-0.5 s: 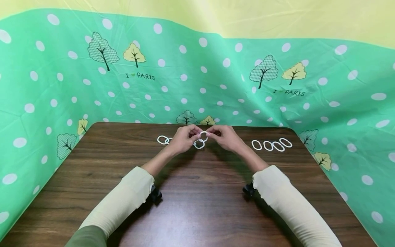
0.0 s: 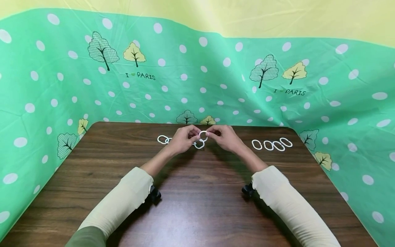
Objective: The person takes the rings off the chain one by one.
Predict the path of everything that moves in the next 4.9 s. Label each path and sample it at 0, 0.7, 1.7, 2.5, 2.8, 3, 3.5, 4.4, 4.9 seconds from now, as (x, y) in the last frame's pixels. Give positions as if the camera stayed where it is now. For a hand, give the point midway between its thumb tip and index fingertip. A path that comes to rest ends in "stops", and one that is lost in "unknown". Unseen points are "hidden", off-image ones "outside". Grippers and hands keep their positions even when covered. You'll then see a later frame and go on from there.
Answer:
white plastic ring: (203, 136) (204, 136) (205, 135) (204, 135) (203, 136) (202, 136) (203, 137) (207, 138) (215, 139)
right hand: (212, 134) (212, 133) (213, 133) (213, 133) (212, 134) (211, 135) (212, 135) (216, 136) (223, 137)

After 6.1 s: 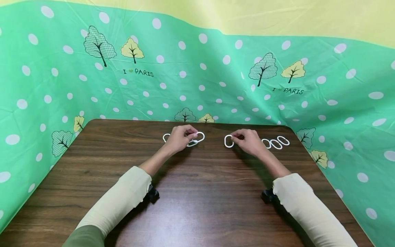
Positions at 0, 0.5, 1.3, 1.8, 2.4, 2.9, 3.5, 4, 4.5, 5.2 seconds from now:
white plastic ring: (229, 141) (234, 141) (241, 141) (244, 141) stops
right hand: (238, 137) (243, 137) (250, 136) (253, 137) (253, 138) (245, 138) (233, 139) (222, 139) (213, 138) (210, 138)

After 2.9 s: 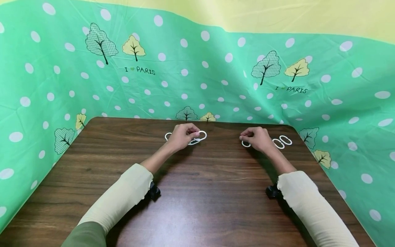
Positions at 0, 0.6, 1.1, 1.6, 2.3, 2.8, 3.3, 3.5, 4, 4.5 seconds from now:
left hand: (206, 133) (205, 133) (205, 134) (206, 134) (207, 135) (206, 135) (205, 136) (205, 137) (203, 141) (200, 143)
right hand: (247, 137) (234, 138) (223, 138) (215, 137) (211, 137) stops

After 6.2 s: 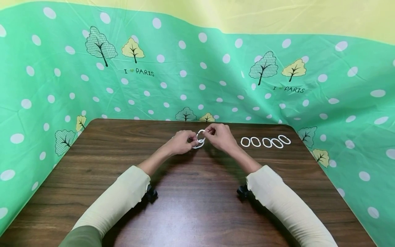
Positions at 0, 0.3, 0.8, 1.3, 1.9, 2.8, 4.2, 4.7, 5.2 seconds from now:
white plastic ring: (201, 134) (203, 134) (203, 134) (201, 131) (200, 132) (204, 131) (223, 136) (229, 138) (231, 139)
right hand: (210, 133) (212, 132) (212, 132) (210, 130) (210, 130) (214, 129) (232, 133) (239, 135) (240, 136)

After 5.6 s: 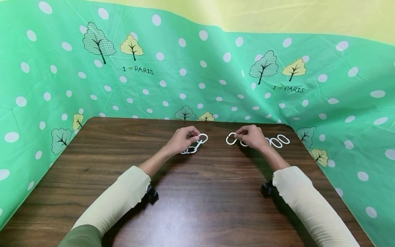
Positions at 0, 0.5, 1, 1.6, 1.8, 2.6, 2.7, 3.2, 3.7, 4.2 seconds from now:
right hand: (242, 136) (244, 135) (244, 136) (242, 137) (239, 137) (224, 141) (222, 141) (215, 142) stops

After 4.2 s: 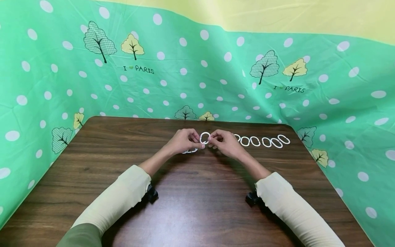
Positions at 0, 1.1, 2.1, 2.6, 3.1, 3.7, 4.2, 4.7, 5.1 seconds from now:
white plastic ring: (205, 138) (209, 139) (209, 142) (210, 142) (212, 142) (220, 138) (229, 133) (243, 128) (250, 127)
right hand: (215, 140) (218, 138) (219, 141) (220, 141) (222, 142) (230, 138) (239, 132) (251, 127) (261, 127)

